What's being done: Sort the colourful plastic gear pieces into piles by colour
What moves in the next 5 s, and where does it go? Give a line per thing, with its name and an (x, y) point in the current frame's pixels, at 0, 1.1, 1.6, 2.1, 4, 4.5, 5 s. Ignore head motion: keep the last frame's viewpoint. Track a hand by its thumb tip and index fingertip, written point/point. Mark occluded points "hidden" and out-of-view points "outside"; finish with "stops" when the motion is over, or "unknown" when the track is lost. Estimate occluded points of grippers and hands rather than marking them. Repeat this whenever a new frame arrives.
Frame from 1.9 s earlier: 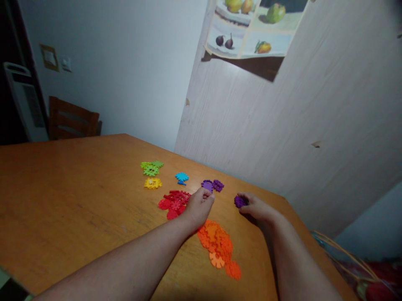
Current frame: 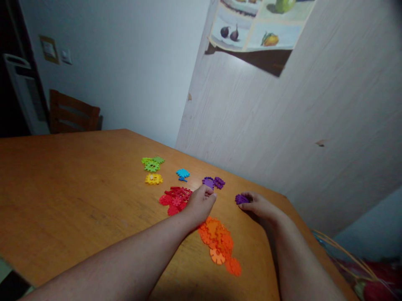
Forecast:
solid light purple gear: (209, 182) (209, 182) (209, 182) (208, 183) (241, 198) (241, 198) hidden
left hand: (215, 196)/(214, 197) (213, 196)/(213, 195) (205, 190)/(204, 186) (204, 192)/(202, 184) (208, 193)/(207, 186) unknown
right hand: (241, 208)/(239, 199) (244, 197)/(243, 194) (238, 192)/(237, 185) (214, 198)/(207, 189) (246, 205)/(240, 202) (246, 198)/(243, 192) (229, 189)/(227, 184)

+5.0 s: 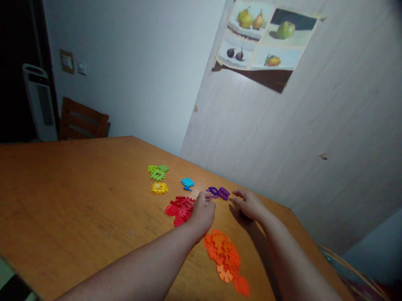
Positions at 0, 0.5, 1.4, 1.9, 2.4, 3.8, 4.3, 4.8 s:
solid purple gear: (224, 192) (223, 191) (252, 206) (249, 210) (248, 210) hidden hidden hidden
right hand: (233, 199)/(231, 195) (223, 196)/(225, 197) (255, 214)/(249, 205) (257, 218)/(250, 205) (255, 217)/(252, 204) (220, 195)/(221, 190) (211, 196)/(214, 190) (220, 197)/(221, 181)

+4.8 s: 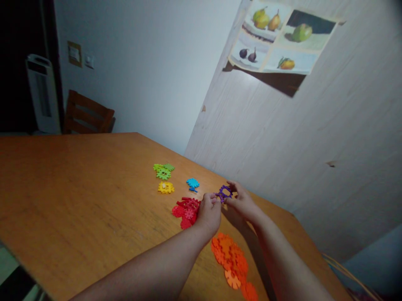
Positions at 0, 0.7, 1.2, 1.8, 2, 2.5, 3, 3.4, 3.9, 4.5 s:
dark purple ring gear: (225, 192) (230, 202) (260, 208) (255, 212) (255, 212) (253, 213) hidden hidden hidden hidden
small purple gear: (230, 200) (230, 200) (230, 200) (230, 200) (230, 200) (230, 200) (230, 200) (227, 199) (240, 204) (258, 212)
left hand: (220, 201)/(217, 197) (228, 207)/(224, 201) (225, 208)/(222, 201) stops
right hand: (225, 199)/(227, 183) (231, 211)/(231, 199) (262, 216)/(257, 205) (261, 221)/(254, 213) (260, 222)/(254, 213) (263, 217)/(259, 207) (240, 204)/(238, 197) (227, 206)/(225, 196) unknown

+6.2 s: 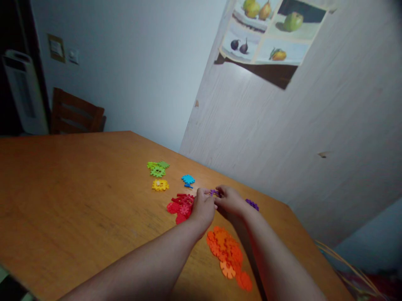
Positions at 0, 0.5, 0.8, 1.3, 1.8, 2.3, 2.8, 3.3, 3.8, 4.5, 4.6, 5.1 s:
purple ring gear: (213, 192) (253, 197) (253, 202) (251, 204) (250, 204) hidden hidden hidden hidden hidden hidden hidden
right hand: (214, 200)/(215, 194) (252, 199)/(250, 193) (254, 203)/(250, 201) (254, 207)/(251, 202) (252, 210)/(252, 194) (248, 213)/(253, 192) (247, 216)/(246, 193) (248, 217)/(245, 205) (248, 215)/(246, 192) (246, 213)/(251, 197) (245, 215)/(252, 194) (248, 218)/(248, 189)

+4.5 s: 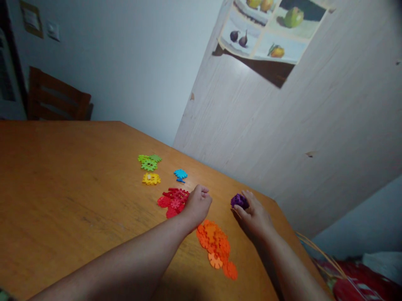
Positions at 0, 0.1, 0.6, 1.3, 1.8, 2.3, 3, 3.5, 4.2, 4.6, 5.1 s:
stack of purple gears: (239, 201) (239, 202) (238, 202) (237, 202) (239, 200) (252, 200) (257, 197) stops
right hand: (235, 208)/(241, 192) (234, 210)/(242, 190) (237, 212)/(239, 185) (238, 212)/(234, 187) (240, 210)/(235, 193) (253, 209)/(249, 201) (258, 206)/(252, 196) (262, 203)/(260, 190) (263, 202)/(261, 198) (265, 201)/(263, 192) (269, 208)/(268, 204)

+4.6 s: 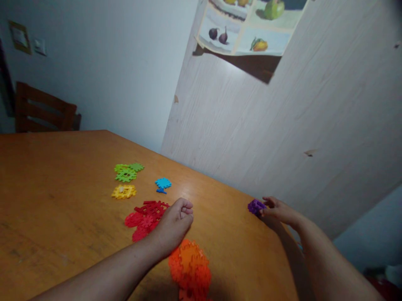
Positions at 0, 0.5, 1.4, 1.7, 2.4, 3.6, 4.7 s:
left hand: (192, 218)/(192, 210) (192, 217)/(192, 209) (196, 220)/(196, 217) (195, 222)/(196, 222) (199, 229)/(200, 231) (205, 266)/(208, 260) (195, 228)/(198, 230)
right hand: (262, 210)/(261, 199) (267, 218)/(267, 213) (227, 238)/(228, 250) (227, 238)/(234, 255) (224, 246)/(234, 263) (219, 252)/(223, 264) (224, 243)/(235, 260)

